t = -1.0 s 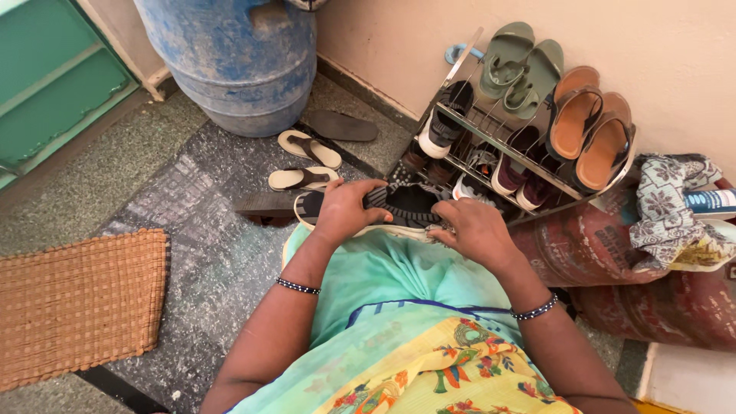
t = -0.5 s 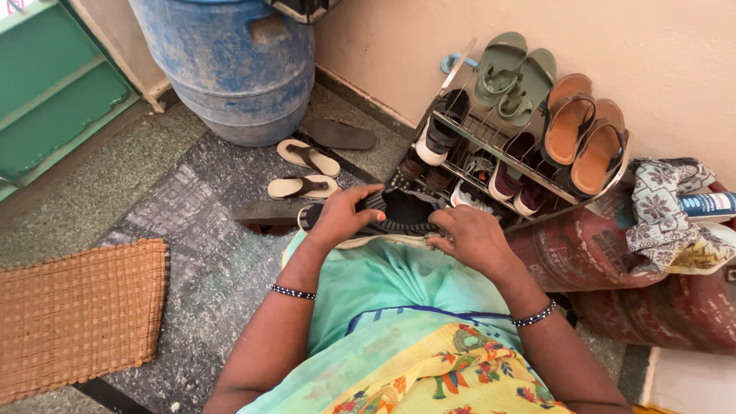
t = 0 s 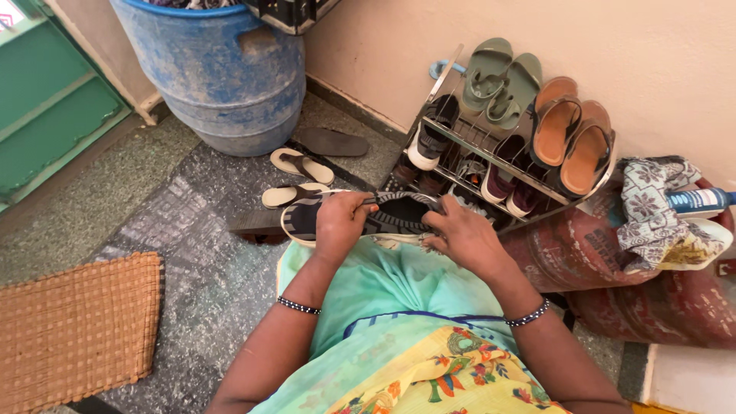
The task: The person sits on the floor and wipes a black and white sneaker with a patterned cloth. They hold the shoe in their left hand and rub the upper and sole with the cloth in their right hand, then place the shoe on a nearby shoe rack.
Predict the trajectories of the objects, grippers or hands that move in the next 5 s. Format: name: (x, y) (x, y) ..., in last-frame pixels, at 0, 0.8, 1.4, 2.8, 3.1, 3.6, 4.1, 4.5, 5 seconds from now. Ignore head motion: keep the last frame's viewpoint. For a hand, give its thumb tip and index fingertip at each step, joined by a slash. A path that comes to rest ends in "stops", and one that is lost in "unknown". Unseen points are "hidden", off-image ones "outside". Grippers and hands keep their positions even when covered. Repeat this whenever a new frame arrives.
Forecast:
black and white sneaker: (370, 219) (392, 220) (428, 195) (491, 116) (489, 116) (474, 122) (479, 137) stops
small patterned wiping cloth: (426, 248) (423, 256) (455, 252) (439, 183) (433, 193) (432, 196) (442, 197) (441, 179) (402, 188)
left hand: (372, 204)/(368, 196) (363, 204)/(357, 193) (319, 177)/(326, 171) (338, 222)/(338, 217) (342, 216)/(342, 213) (350, 207)/(350, 204) (357, 207)/(358, 203) (369, 209)/(372, 204) (365, 203)/(363, 195)
right hand: (427, 244)/(431, 222) (411, 254)/(420, 233) (440, 228)/(457, 221) (445, 175)/(455, 174) (441, 181)/(465, 176) (437, 179)/(452, 172) (452, 179)/(450, 187) (451, 171)/(442, 164) (418, 167)/(392, 172)

